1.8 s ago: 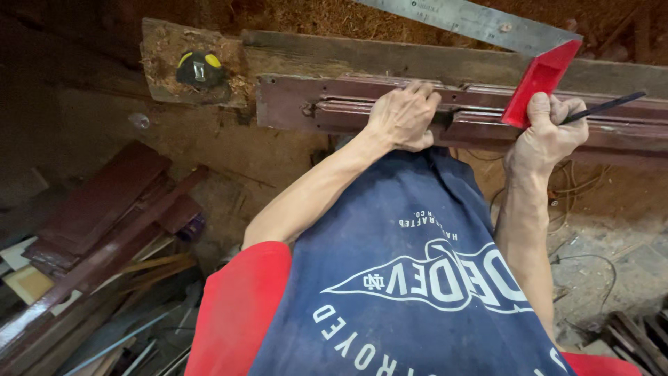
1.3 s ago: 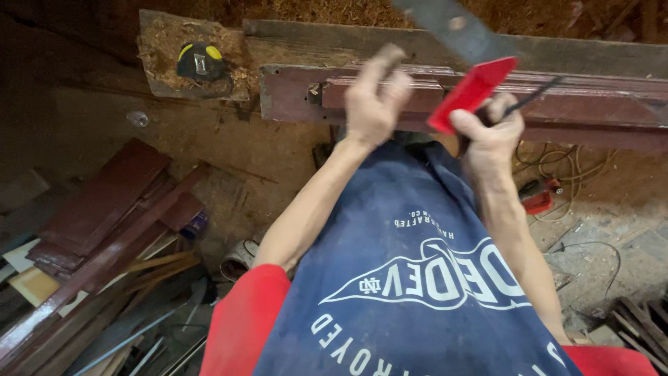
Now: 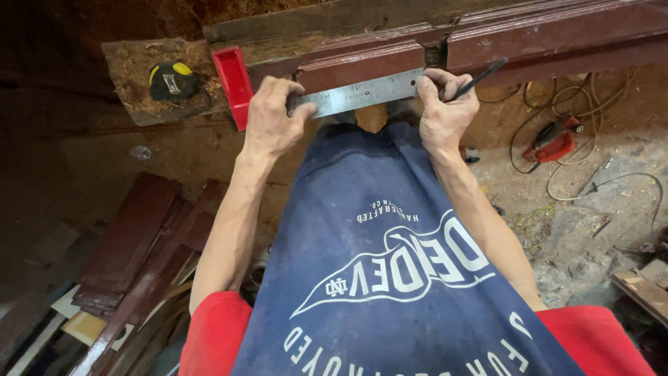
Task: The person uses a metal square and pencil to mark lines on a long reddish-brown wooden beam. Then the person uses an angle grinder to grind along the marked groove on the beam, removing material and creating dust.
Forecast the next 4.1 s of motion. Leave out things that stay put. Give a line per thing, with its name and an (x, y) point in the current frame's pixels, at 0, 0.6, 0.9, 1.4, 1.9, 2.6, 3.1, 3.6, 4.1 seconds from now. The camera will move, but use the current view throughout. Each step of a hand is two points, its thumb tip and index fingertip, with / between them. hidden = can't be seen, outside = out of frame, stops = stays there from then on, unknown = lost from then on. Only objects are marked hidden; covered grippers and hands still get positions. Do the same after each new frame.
metal try square with red handle: (329, 101) (324, 99) (325, 98) (345, 95) (350, 89) (325, 102) (327, 102) (321, 103) (316, 104)
dark pencil: (478, 79) (470, 76) (471, 70) hidden hidden (461, 90) (460, 88) (382, 93) (356, 98)
left hand: (312, 107)/(299, 90) (295, 92)/(287, 76) (296, 88)/(290, 73) (313, 86)/(307, 68) (322, 76)/(314, 58) (287, 94)/(287, 92) (287, 96)/(288, 94) (294, 96)/(294, 90) (300, 96)/(296, 88)
right hand: (421, 76)/(433, 79) (424, 75)/(431, 83) (423, 72)/(434, 78) (437, 79)/(444, 77) unknown

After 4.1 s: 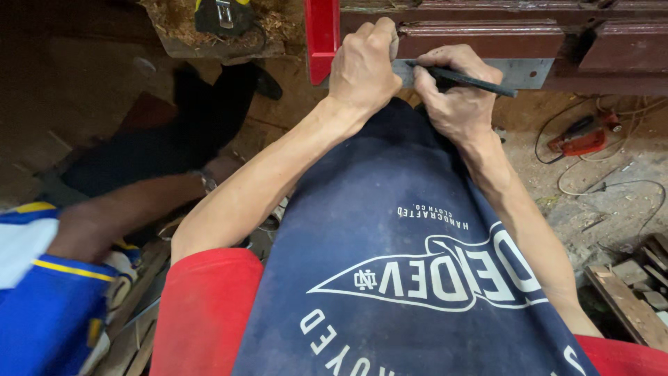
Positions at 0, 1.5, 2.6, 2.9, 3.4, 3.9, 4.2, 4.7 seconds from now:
metal try square with red handle: (405, 73) (404, 72) outside outside (575, 8) (563, 19) (535, 33) (500, 58)
dark pencil: (464, 79) (462, 79) outside outside (637, 57) (644, 51) (639, 58) (624, 67)
long reddish-brown wooden beam: (600, 50) (600, 50) outside outside outside (606, 40) (592, 44) (594, 43)
left hand: (386, 59)/(386, 48) (387, 57)/(386, 47) (550, 59)/(511, 15) (549, 64)/(559, 14) (527, 57)/(523, 21) (502, 68)/(520, 21) (495, 78)/(502, 30) (480, 95)/(479, 44)
right hand: (421, 66)/(427, 58) (421, 64)/(427, 59) outside outside (648, 62)/outside (648, 67)/outside (652, 67)/outside (624, 94)/(661, 80)

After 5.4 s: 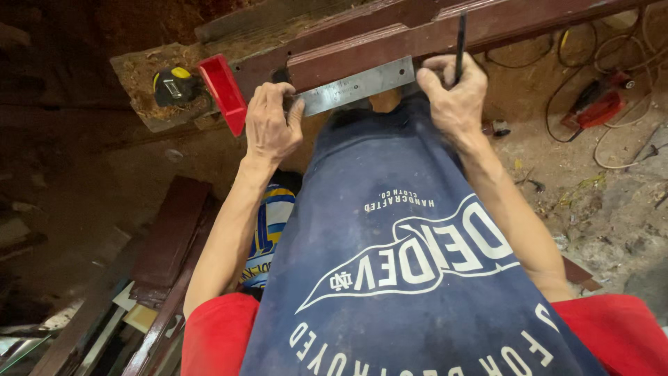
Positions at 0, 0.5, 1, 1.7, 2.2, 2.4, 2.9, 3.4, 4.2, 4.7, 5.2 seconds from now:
metal try square with red handle: (324, 98) (322, 95) (321, 95) (322, 94) (310, 98) (312, 99) (312, 98) (299, 91) (292, 116) (337, 108) (323, 99)
dark pencil: (460, 47) (475, 46) (477, 45) (478, 47) (339, 80) (337, 78) (339, 79) (386, 39) (335, 21) outside outside
left hand: (301, 101)/(291, 90) (294, 95)/(285, 85) (294, 90)/(284, 80) (292, 88)/(283, 73) (293, 90)/(282, 73) (294, 88)/(283, 71) (294, 88)/(283, 72) (270, 82)/(266, 73) (297, 111)/(289, 102) (386, 26)/(326, 47) (382, 9)/(299, 36)
right hand: (431, 69)/(439, 70) (417, 69)/(443, 78) (418, 71)/(445, 79) (432, 65)/(435, 71) (306, 86)/(305, 79) (304, 86)/(304, 78) (309, 83)/(308, 78) (336, 53)/(338, 55) (344, 77)/(355, 58) (332, 10)/outside (323, 10)/(327, 5)

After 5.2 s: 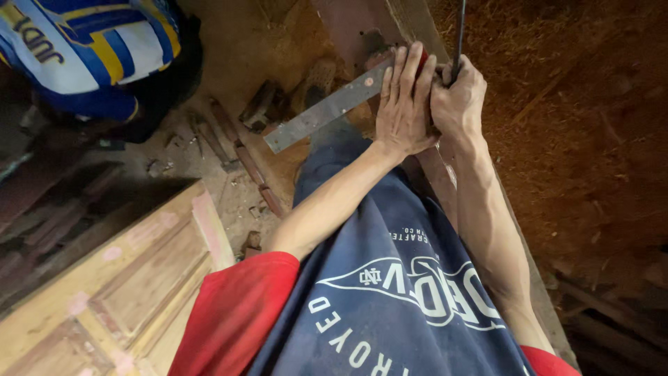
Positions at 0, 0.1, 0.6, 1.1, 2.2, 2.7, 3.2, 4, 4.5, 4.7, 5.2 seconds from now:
metal try square with red handle: (360, 90) (360, 88) (355, 89) (352, 91) (350, 96) (350, 91) (359, 89) (491, 78) outside outside outside
dark pencil: (459, 40) (458, 39) (468, 37) (490, 49) (404, 45) (422, 23) (470, 50) (500, 156) (382, 32) outside outside
left hand: (446, 122)/(429, 58) (444, 123)/(429, 58) (454, 122)/(426, 56) (450, 112)/(426, 56) (450, 124)/(437, 74) (455, 118)/(434, 69) (444, 122)/(425, 61) (419, 173)/(426, 167) (311, 38)/(313, 29) outside outside
right hand: (438, 69)/(442, 71) (436, 71)/(440, 73) (441, 71)/(440, 66) (453, 53)/(450, 52) (386, 53)/(387, 48) (412, 34)/(408, 32) (446, 57)/(453, 62) (458, 141)/(473, 159) (355, 28)/(369, 34) outside outside

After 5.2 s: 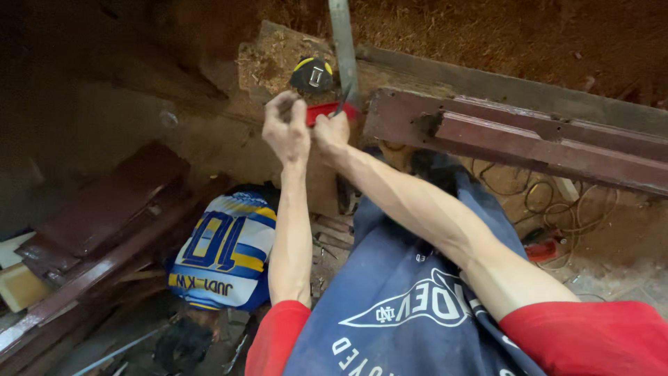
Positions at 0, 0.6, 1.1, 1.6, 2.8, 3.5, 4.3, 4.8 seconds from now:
metal try square with red handle: (347, 65) (372, 47) (467, 137) hidden hidden hidden hidden hidden
grey and red angle grinder: hidden hidden (449, 229) (449, 229) (449, 227) (489, 219) outside outside
left hand: (296, 102)/(289, 96) (328, 91)/(322, 86) (519, 159)/(519, 152) (576, 264)/(578, 256) (478, 207)/(472, 201) (495, 218)/(490, 213) outside outside
right hand: (319, 115)/(320, 122) (337, 127)/(343, 130) (538, 162)/(522, 152) (588, 250)/(586, 245) (438, 220)/(440, 229) (477, 213)/(477, 215) outside outside

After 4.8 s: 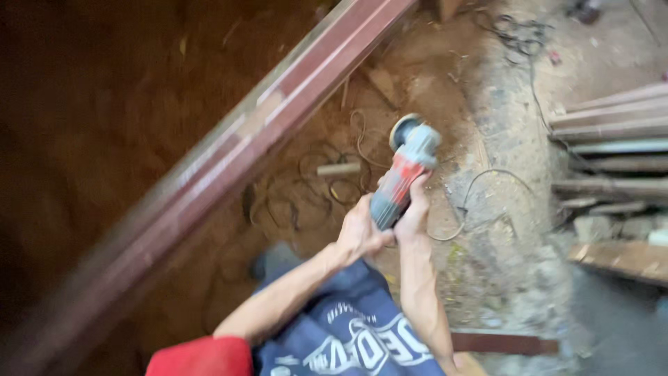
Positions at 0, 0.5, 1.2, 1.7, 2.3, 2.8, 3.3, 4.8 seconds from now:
long reddish-brown wooden beam: (250, 136) (250, 136) (250, 136) (294, 101) (290, 97) (285, 103) (310, 72) (368, 12)
grey and red angle grinder: (403, 175) (411, 126) (377, 112) (405, 73) (394, 74) (391, 75) (385, 84) outside
left hand: (395, 232)/(376, 197) (423, 186)/(389, 158) (318, 142)/(287, 115) (283, 140)/(276, 105) (281, 127)/(270, 110) (270, 126)/(256, 113) (299, 100)/(283, 78) outside
right hand: (429, 179)/(400, 169) (437, 122)/(402, 118) (372, 108)/(369, 103) (400, 73)/(394, 68) (413, 52)/(382, 64) (412, 59)/(379, 69) (401, 71)/(377, 82) outside

